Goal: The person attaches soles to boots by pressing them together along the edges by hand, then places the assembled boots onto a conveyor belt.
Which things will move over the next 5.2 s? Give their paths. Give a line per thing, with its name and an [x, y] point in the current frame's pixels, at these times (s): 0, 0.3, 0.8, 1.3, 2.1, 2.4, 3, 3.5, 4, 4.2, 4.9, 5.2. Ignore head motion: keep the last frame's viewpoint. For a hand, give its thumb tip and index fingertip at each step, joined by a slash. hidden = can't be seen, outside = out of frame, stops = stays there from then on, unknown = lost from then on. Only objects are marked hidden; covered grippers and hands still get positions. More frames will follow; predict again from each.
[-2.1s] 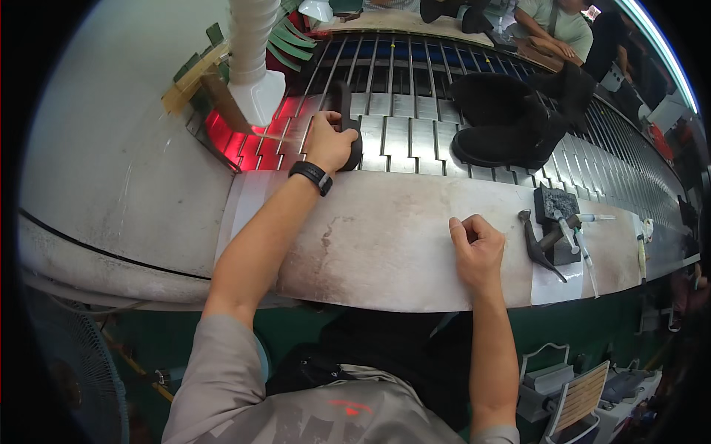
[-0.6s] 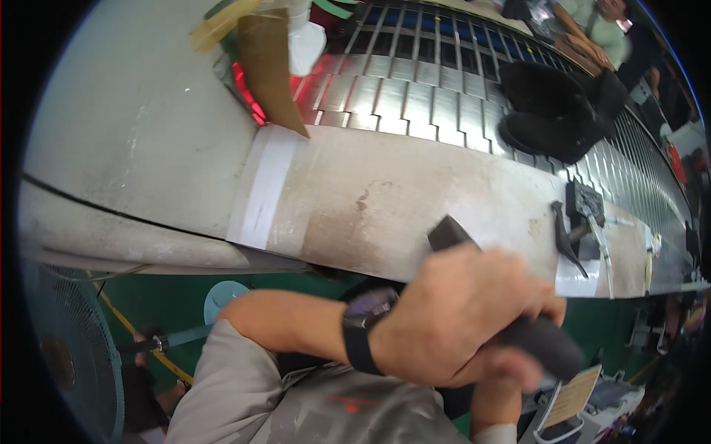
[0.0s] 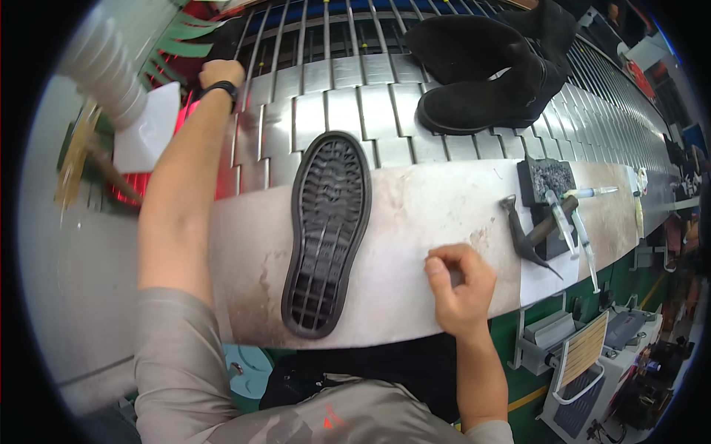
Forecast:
black rubber sole: [328, 233] [328, 233] [328, 233] [328, 233] [328, 233] [328, 233] [295, 244] [312, 336] [328, 321] [313, 327] [349, 349] [364, 335]
black suede zippered boot upper: [226, 39] [223, 32] [273, 20] [386, 293] [602, 376] [475, 351] [469, 364] [455, 354] [463, 350] [464, 347] [460, 360] [428, 396]
left hand: [227, 61]/[221, 67] [224, 39]/[191, 44] [257, 27]/outside [393, 423]/[413, 413] outside [483, 311]/[505, 277] [283, 157]/[319, 161] [262, 346]/[359, 323] [259, 290]/[318, 293] [222, 285]/[279, 288] [276, 431]/[345, 307] outside/[371, 311]
right hand: [429, 257]/[435, 254] [422, 272]/[429, 266] [416, 256]/[424, 254] [486, 324]/[425, 295] [457, 362]/[432, 342] [479, 360]/[449, 344] [486, 376]/[460, 358] [493, 352]/[442, 342] [436, 347]/[418, 338] [436, 347]/[418, 338] [438, 359]/[412, 363] [381, 383]/[371, 388]

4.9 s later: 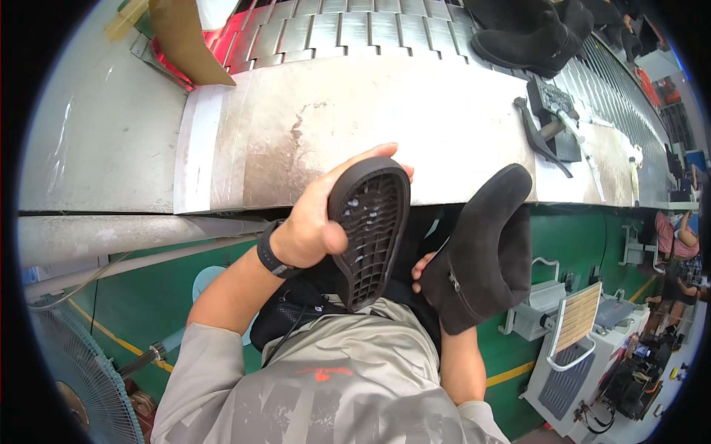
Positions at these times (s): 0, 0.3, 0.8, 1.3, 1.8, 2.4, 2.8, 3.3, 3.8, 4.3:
black rubber sole: [369, 231] [396, 206] [408, 209] [416, 207] [410, 198] [407, 190] [427, 206] [441, 219] [444, 224] [473, 181]
black suede zippered boot upper: [480, 255] [445, 301] [442, 304] [444, 303] [443, 296] [438, 286] [440, 291] [460, 280] [463, 280] [483, 270]
left hand: [312, 223]/[389, 141] [348, 270]/[420, 131] [403, 312]/[462, 161] [409, 309]/[465, 164] [431, 274]/[456, 157] [443, 238]/[439, 150] [434, 237]/[446, 156] [442, 242]/[469, 180] [447, 246]/[463, 193] [458, 266]/[467, 181]
right hand: [458, 253]/[430, 258] [396, 282]/[383, 291] [407, 280]/[387, 290] [411, 272]/[385, 282] [421, 264]/[384, 276] [402, 269]/[380, 281] [395, 284]/[385, 286] [419, 276]/[397, 292] [456, 263]/[413, 285] [498, 248]/[519, 213]

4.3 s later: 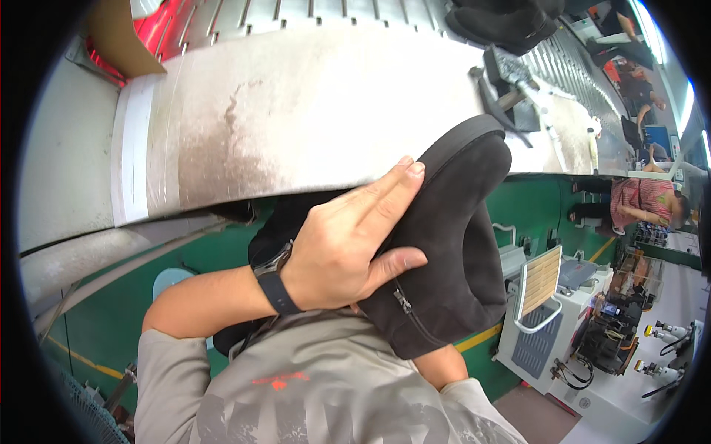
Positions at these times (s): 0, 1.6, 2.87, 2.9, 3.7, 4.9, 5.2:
black rubber sole: [433, 164] [528, 14] [431, 25] [431, 26] [450, 1] [488, 18] [485, 12]
black suede zippered boot upper: [444, 255] [447, 50] [359, 95] [357, 95] [373, 79] [415, 57] [418, 44]
left hand: [416, 251]/[421, 159] [455, 104]/outside [401, 47]/outside [402, 46]/outside [419, 64]/outside [423, 81]/outside [423, 83]/outside
right hand: [461, 232]/[480, 190] [523, 2]/outside [418, 42]/[436, 3] [417, 41]/[434, 3] outside outside outside

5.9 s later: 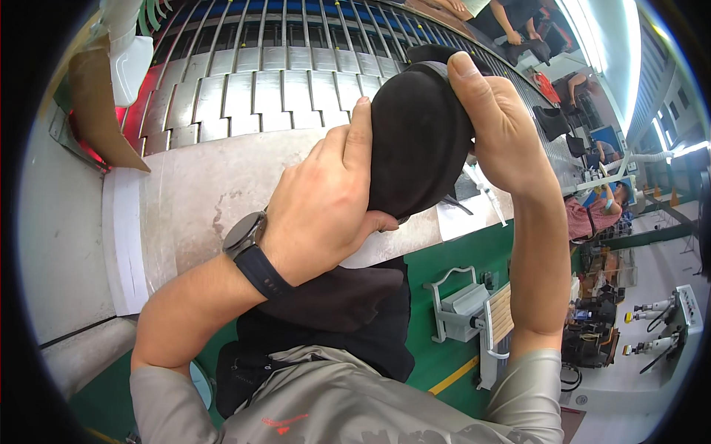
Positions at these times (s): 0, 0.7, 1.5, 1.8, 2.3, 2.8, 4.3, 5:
black rubber sole: [458, 144] [480, 157] [408, 170] [399, 173] [399, 166] [398, 169] [439, 172] [426, 176]
black suede zippered boot upper: [400, 183] [357, 230] [337, 166] [342, 169] [340, 172] [330, 178] [379, 188] [359, 196]
left hand: [384, 215]/[363, 98] [309, 173]/[316, 146] [419, 143]/[371, 88] [402, 150]/[373, 96] [410, 156]/[373, 95] [400, 168]/[382, 97] [384, 185]/[391, 83] [417, 176]/[350, 90]
right hand: [454, 49]/[443, 130] [390, 204]/[442, 112] [420, 187]/[382, 167] [411, 183]/[378, 162] [392, 178]/[382, 156] [456, 70]/[420, 60] [476, 105]/[451, 88] [485, 106]/[456, 85]

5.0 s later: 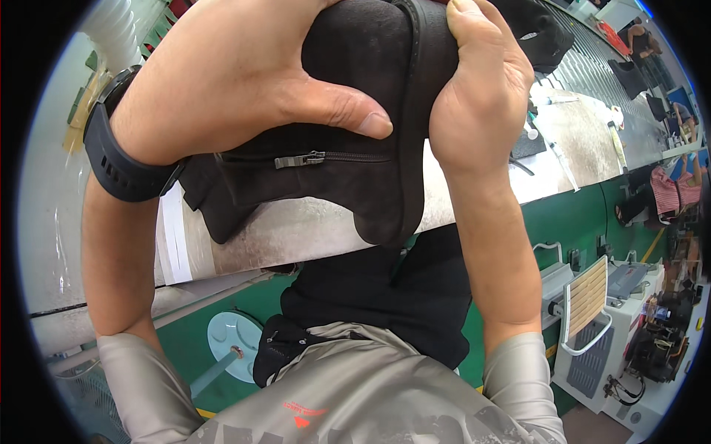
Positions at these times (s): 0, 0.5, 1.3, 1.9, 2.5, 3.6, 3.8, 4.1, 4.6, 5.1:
black rubber sole: [417, 120] [456, 139] [448, 368] [448, 351] [376, 199] [361, 205] [366, 200] [376, 196] [374, 183] [386, 189]
black suede zippered boot upper: [322, 155] [384, 142] [312, 364] [321, 366] [282, 176] [285, 176] [289, 170] [296, 175] [294, 176] [284, 168]
left hand: [406, 121]/[303, 46] [347, 199]/[352, 42] [370, 401]/[397, 388] [410, 423]/[431, 418] [293, 256]/[300, 222] [350, 249]/[311, 199] [349, 253]/[312, 205] [356, 261]/[341, 216] [349, 255]/[343, 211] [376, 227]/[349, 128]
right hand: [466, 6]/outside [494, 56]/[458, 19] [465, 421]/[473, 399] [472, 428]/[490, 420] [353, 284]/[330, 265] [401, 200]/[362, 148] [398, 198]/[376, 143] [384, 209]/[381, 166] [384, 217]/[387, 147] [400, 149]/[405, 114]

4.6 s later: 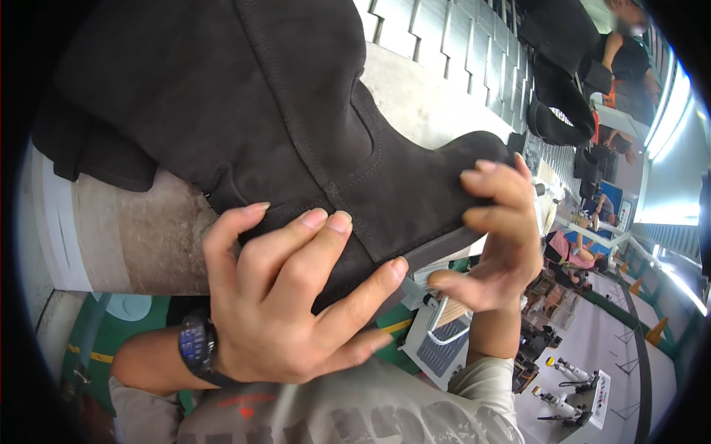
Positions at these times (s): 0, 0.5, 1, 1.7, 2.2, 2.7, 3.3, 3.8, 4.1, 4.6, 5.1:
black rubber sole: [435, 250] [438, 254] [452, 244] [414, 223] [372, 158] [431, 166] [423, 209] [437, 245] [433, 246] [427, 237] [428, 249]
black suede zippered boot upper: [289, 150] [281, 135] [323, 124] [257, 150] [147, 88] [306, 123] [313, 160] [340, 200] [334, 204] [330, 191] [333, 191]
left hand: [390, 335]/[383, 268] [406, 289]/[431, 145] [399, 248]/[418, 156] [416, 259]/[409, 149] [237, 185]/[261, 30] [419, 14]/[335, 31] [428, 59]/[345, 69] [457, 111]/[364, 104] [437, 108]/[365, 105] [430, 97]/[367, 82] [415, 90]/[359, 84]
right hand: [417, 278]/[465, 208] [479, 223]/[482, 160] [552, 175]/[499, 140] [531, 99]/[486, 106] [448, 125]/[426, 152] [522, 60]/[462, 42] [451, 40]/[416, 58] [484, 111]/[452, 102] [472, 115]/[444, 106] [480, 170]/[474, 172] [421, 213]/[436, 262]

